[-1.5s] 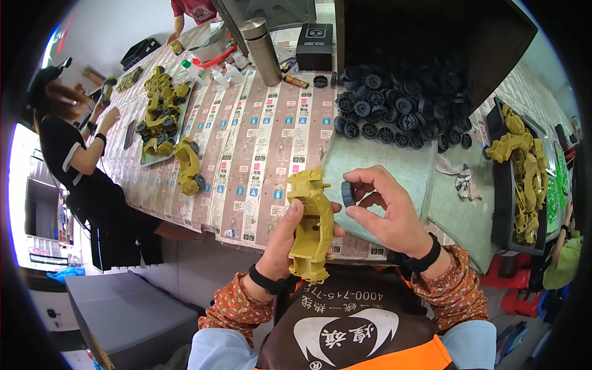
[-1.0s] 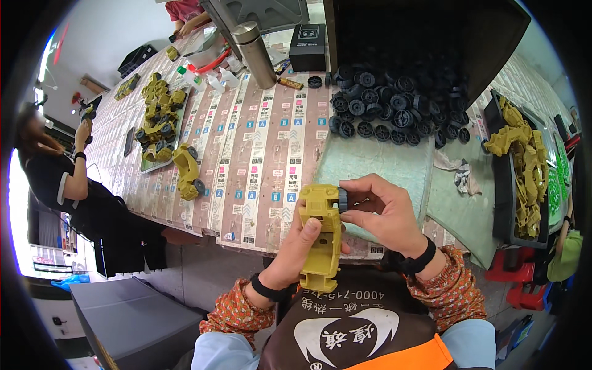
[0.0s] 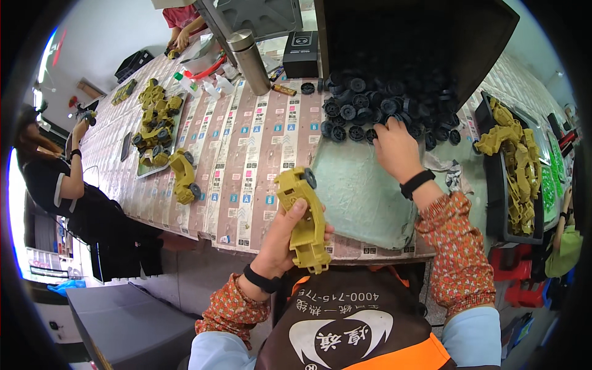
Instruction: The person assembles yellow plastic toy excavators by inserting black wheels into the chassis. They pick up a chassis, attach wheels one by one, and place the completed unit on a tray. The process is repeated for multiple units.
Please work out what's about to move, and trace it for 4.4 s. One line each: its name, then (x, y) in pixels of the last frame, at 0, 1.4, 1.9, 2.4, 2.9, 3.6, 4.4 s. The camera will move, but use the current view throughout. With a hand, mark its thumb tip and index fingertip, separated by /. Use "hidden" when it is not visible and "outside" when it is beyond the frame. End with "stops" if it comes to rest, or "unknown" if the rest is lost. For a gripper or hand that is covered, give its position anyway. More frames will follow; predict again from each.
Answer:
yellow toy chassis: (303, 220) (288, 206) (293, 207) (307, 200) (311, 218) (320, 172) (281, 199)
black toy wheel: (310, 178) (281, 165) (293, 169) hidden hidden (296, 169) hidden
black toy wheel: hidden (325, 217) (323, 226) hidden hidden (343, 206) hidden
black toy wheel: hidden hidden hidden hidden hidden (351, 175) (325, 215)
left hand: (301, 202)/(312, 199) (284, 194)/(282, 182) (297, 203)/(289, 187) (303, 195)/(299, 176) (312, 214)/(311, 194) (278, 187)/(300, 173) (285, 196)/(288, 184)
right hand: (379, 141)/(380, 133) (329, 229)/(332, 218) (332, 257)/(325, 225) (390, 156)/(380, 142) (392, 155)/(393, 140) (357, 167)/(359, 172) (328, 224)/(328, 210)

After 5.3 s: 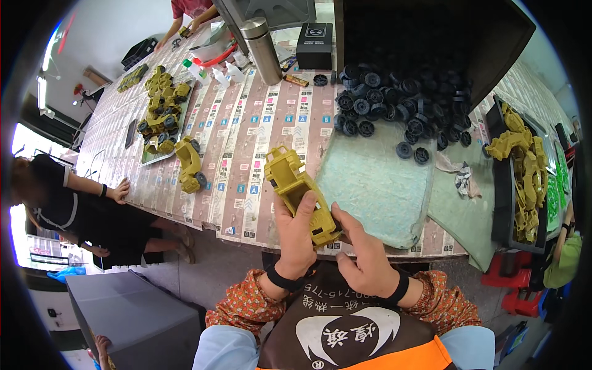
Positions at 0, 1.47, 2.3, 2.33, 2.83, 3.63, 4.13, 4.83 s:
yellow toy chassis: (302, 196) (324, 208) (330, 225) (331, 225) (333, 227) (254, 180) (193, 162) hidden
black toy wheel: (337, 222) (346, 247) (347, 265) (347, 267) hidden hidden (204, 184) hidden
black toy wheel: hidden (352, 181) (356, 196) (356, 197) (350, 206) hidden hidden hidden
left hand: (310, 193)/(298, 178) (321, 199)/(327, 184) (338, 218)/(318, 179) (338, 219)/(318, 179) (341, 224)/(317, 180) (258, 177)/(240, 155) (187, 155)/(182, 147) (255, 115)/(260, 99)
right hand: (347, 253)/(340, 206) (361, 197)/(357, 164) (360, 213)/(359, 181) (360, 214)/(358, 181) (358, 247)/(358, 185) (370, 224)/(361, 181) (463, 209)/(465, 186) (526, 180)/(545, 165)

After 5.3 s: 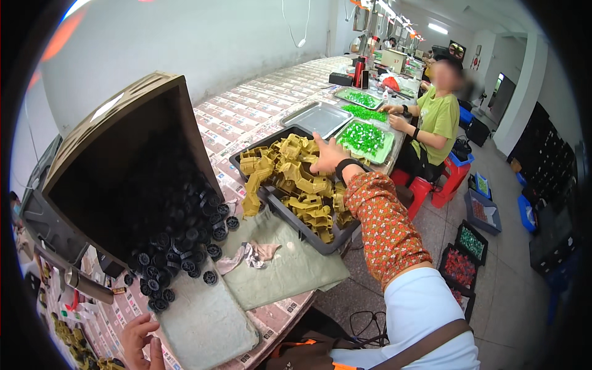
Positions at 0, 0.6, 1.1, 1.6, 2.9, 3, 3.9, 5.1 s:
yellow toy chassis: hidden hidden (319, 141) hidden (192, 342) (192, 341) (200, 365) outside
black toy wheel: (210, 277) (210, 277) (210, 277) (210, 277) (210, 277) (210, 277) hidden (192, 352)
left hand: (156, 338)/(155, 325) outside unknown
right hand: (313, 171)/(317, 134) (319, 160)/(325, 121) (333, 155)/(349, 120) (318, 197)/(301, 138) (218, 343)/(197, 328) (218, 342)/(198, 328) (223, 272)/(218, 265) (201, 357)/(184, 340)

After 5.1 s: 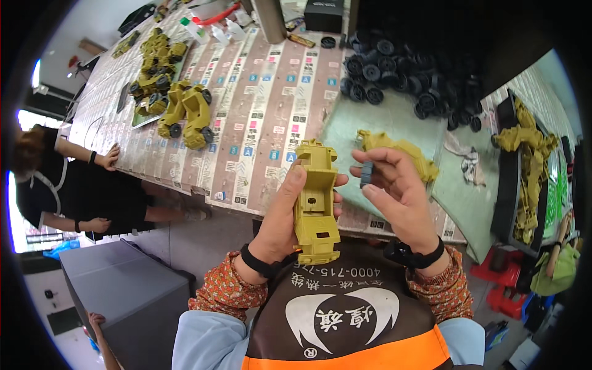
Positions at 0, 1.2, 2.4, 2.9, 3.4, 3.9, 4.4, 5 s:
yellow toy chassis: (316, 203) (321, 205) (326, 224) (325, 226) (332, 230) (331, 226) (303, 192) (293, 184)
black toy wheel: (366, 174) (351, 177) (354, 196) (358, 198) (360, 206) (359, 198) (318, 153) (302, 144)
left hand: (294, 166)/(327, 162) (326, 184)/(326, 172) (334, 200)/(336, 185) (327, 194)/(344, 201) (337, 214)/(343, 196) (339, 209)/(343, 191) (294, 164)/(311, 164) (279, 155)/(301, 157)
right hand: (368, 189)/(370, 153) (355, 196)/(358, 163) (358, 199)/(358, 181) (359, 218)/(364, 186) (360, 226)/(367, 193) (359, 218)/(365, 186) (396, 107)/(395, 105) (385, 108)/(382, 95)

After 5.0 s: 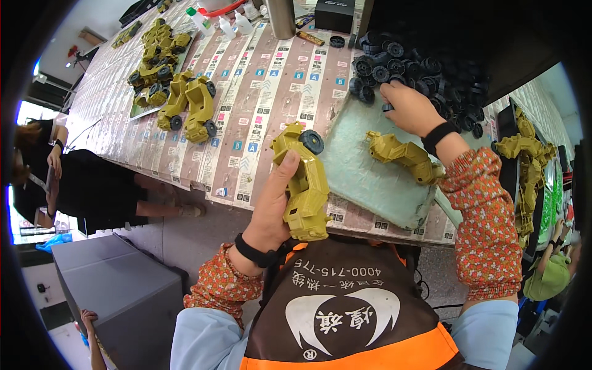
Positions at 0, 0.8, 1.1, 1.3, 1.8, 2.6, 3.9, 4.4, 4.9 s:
yellow toy chassis: (302, 182) (295, 168) (295, 168) (295, 168) (296, 166) (316, 176) (311, 155) (316, 166) (317, 166)
black toy wheel: (312, 142) (290, 127) (292, 128) (296, 129) (300, 125) hidden hidden hidden hidden
black toy wheel: hidden (341, 183) (338, 188) (334, 191) (337, 197) hidden hidden hidden (287, 135)
black toy wheel: hidden hidden hidden hidden hidden (366, 103) (366, 189) (354, 184) (350, 190)
left hand: (288, 152)/(309, 155) (295, 146)/(285, 138) (303, 149)/(276, 134) (309, 155)/(276, 133) (305, 154)/(283, 133) (314, 164)/(302, 137) (318, 147)/(316, 123) (334, 161)/(322, 145) (340, 164)/(319, 144)
right hand: (390, 109)/(388, 96) (344, 194)/(327, 169) (350, 218)/(333, 171) (346, 237)/(337, 172) (353, 225)/(338, 177) (357, 111)/(364, 101) (361, 186)/(351, 181) (367, 187)/(347, 167) (351, 205)/(352, 166)

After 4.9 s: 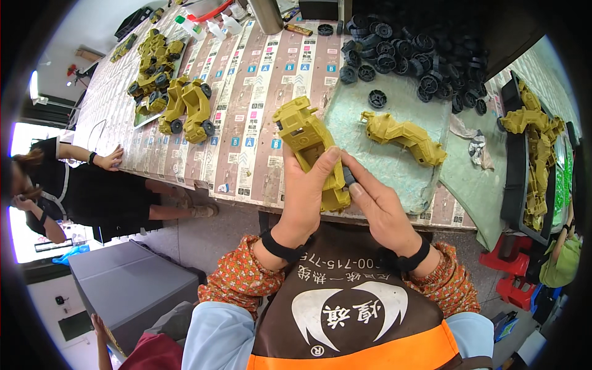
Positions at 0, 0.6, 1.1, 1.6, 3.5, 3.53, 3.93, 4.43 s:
yellow toy chassis: (313, 154) (297, 141) (322, 152) (312, 165) (327, 188) (329, 187) (245, 116) (216, 91)
yellow toy chassis: (404, 137) (404, 137) (404, 137) (404, 137) (404, 137) (404, 137) (376, 164) (373, 156)
black toy wheel: (279, 125) (282, 126) (285, 127) hidden (307, 157) (309, 153) (234, 88) hidden
black toy wheel: (348, 176) (345, 172) (344, 186) (343, 197) hidden hidden hidden hidden
black toy wheel: (377, 99) (377, 99) (374, 100) (341, 118) (339, 151) (340, 149) (287, 112) (228, 78)
left hand: (334, 150)/(314, 131) (327, 147)/(305, 118) (303, 133)/(320, 121) (308, 148)/(315, 131) (339, 176)/(324, 151) (338, 173)/(321, 147) (246, 108)/(226, 96) (244, 109)/(235, 89)
right hand: (349, 191)/(350, 151) (333, 227)/(341, 142) (375, 100)/(376, 90) (335, 128)/(327, 112) (350, 202)/(348, 132) (350, 197)/(349, 131) (393, 164)/(379, 139) (387, 184)/(389, 132)

